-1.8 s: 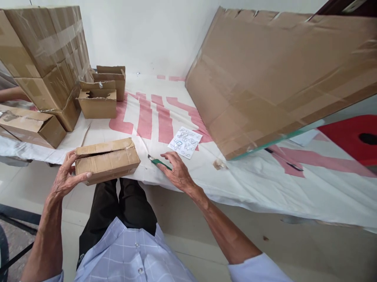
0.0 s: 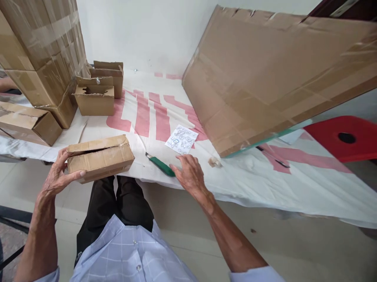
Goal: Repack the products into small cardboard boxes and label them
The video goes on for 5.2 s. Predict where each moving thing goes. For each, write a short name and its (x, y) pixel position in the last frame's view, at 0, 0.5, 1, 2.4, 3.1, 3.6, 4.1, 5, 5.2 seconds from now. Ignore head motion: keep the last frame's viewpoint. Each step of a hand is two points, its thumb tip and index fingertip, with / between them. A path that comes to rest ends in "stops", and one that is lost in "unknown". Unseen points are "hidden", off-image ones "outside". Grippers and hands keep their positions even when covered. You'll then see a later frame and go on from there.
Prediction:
green utility knife: (161, 165) (161, 165) (166, 162) (163, 161) (163, 161) (163, 161) (162, 155) (136, 152) (152, 146)
left hand: (87, 169)/(81, 155) (86, 168)/(81, 154) (86, 167)/(80, 153) (85, 171)/(81, 156) (92, 167)/(87, 152) (92, 168)/(85, 154) (92, 168)/(85, 155) (94, 167)/(88, 155) (93, 168)/(85, 146)
right hand: (172, 164)/(172, 159) (175, 174)/(176, 176) (174, 170)/(173, 174) (124, 164)/(125, 149) (124, 150)/(125, 153) (131, 154)/(125, 151) (165, 160)/(164, 156) (140, 154)/(138, 152) (153, 149)/(153, 149)

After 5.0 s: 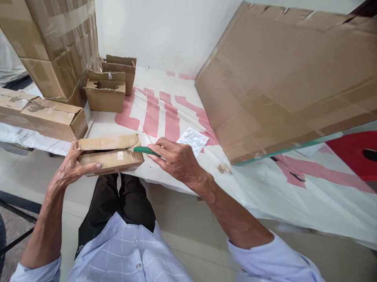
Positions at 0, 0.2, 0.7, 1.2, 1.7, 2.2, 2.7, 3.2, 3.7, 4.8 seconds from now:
small brown cardboard box: (110, 154) (110, 150) (112, 150) (115, 154) (119, 162) (121, 164) (124, 165) (132, 159) (138, 176) (138, 176)
green utility knife: (147, 150) (164, 146) (159, 158) (163, 162) (170, 167) stops
yellow snack box: hidden hidden hidden hidden (113, 166) (123, 167) (122, 159) (136, 130) (140, 139) (143, 116)
left hand: (102, 163)/(96, 150) (101, 163)/(93, 140) (99, 164)/(87, 135) (83, 153)/(92, 144) (107, 176)/(100, 143) (109, 177)/(101, 144) (109, 180)/(102, 143) (117, 164)/(103, 129) (117, 150)/(112, 125) (117, 112)/(101, 105)
right hand: (150, 152)/(147, 151) (165, 148)/(163, 148) (160, 157)/(158, 154) (139, 166)/(138, 161) (123, 168)/(118, 172) (128, 167)/(130, 160) (131, 161)/(128, 155) (142, 133)/(140, 115) (155, 132)/(147, 117) (163, 139)/(164, 124)

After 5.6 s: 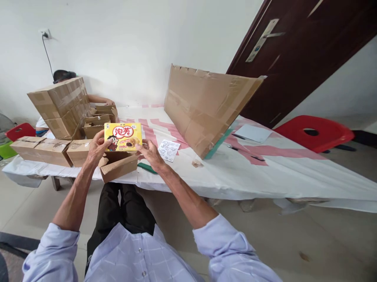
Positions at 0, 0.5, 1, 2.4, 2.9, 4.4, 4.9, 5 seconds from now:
small brown cardboard box: (119, 166) (119, 166) (120, 155) (124, 161) (123, 165) hidden (104, 132) (103, 133)
yellow snack box: (123, 137) (187, 115) (161, 142) (114, 135) (120, 122) stops
small taped cardboard box with black print: (80, 152) (80, 152) (80, 152) (80, 152) (80, 152) (89, 147) stops
left hand: (114, 139)/(109, 130) (100, 154)/(97, 149) (104, 173)/(105, 161) (113, 176)/(107, 166) (113, 178)/(107, 167) (105, 160)/(102, 150) (103, 161)/(104, 151) (103, 161)/(104, 152)
right hand: (133, 143)/(138, 142) (187, 133)/(194, 129) (164, 146)/(172, 145) (116, 138)/(120, 139) (130, 155)/(131, 151) unknown

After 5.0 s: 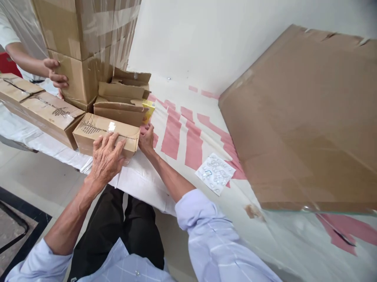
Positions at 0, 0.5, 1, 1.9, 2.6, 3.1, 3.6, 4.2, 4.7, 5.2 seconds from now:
small brown cardboard box: (130, 106) (123, 108) (126, 111) (138, 93) stops
small taped cardboard box with black print: (107, 136) (106, 137) (106, 140) (113, 132) (118, 148) (126, 147) (124, 147) (127, 145) (129, 147) (139, 167)
left hand: (119, 157)/(126, 143) (120, 157)/(126, 144) (118, 158)/(125, 145) (122, 155)/(127, 144) (129, 164)/(135, 154) (125, 155)/(122, 142) (86, 87)/(41, 47) (75, 88)/(36, 49) (83, 104)/(74, 90) (106, 160)/(95, 151)

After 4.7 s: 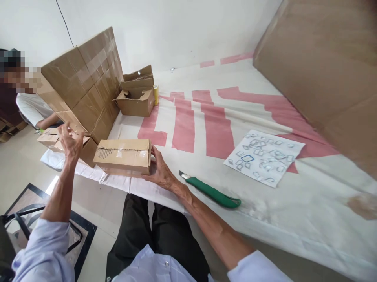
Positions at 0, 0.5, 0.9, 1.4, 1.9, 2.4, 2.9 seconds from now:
small taped cardboard box with black print: (123, 157) (131, 171) (135, 174) (135, 176) (143, 175) stops
left hand: (87, 135)/(80, 127) (107, 171)/(100, 166) (109, 175)/(104, 172) (104, 180)/(108, 176) (122, 205)/(124, 196) (123, 204)/(126, 205) (124, 199)/(127, 205)
right hand: (139, 176)/(150, 144) (152, 188)/(153, 153) (168, 188)/(166, 163) (148, 186)/(142, 157) (157, 182)/(147, 159) stops

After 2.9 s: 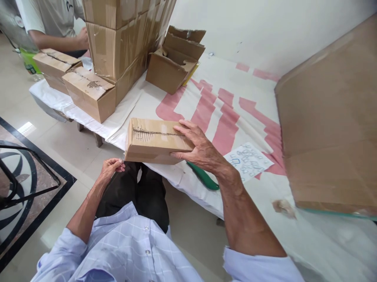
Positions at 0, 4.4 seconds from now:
right hand: (170, 152)/(171, 128) (286, 187)/(276, 185)

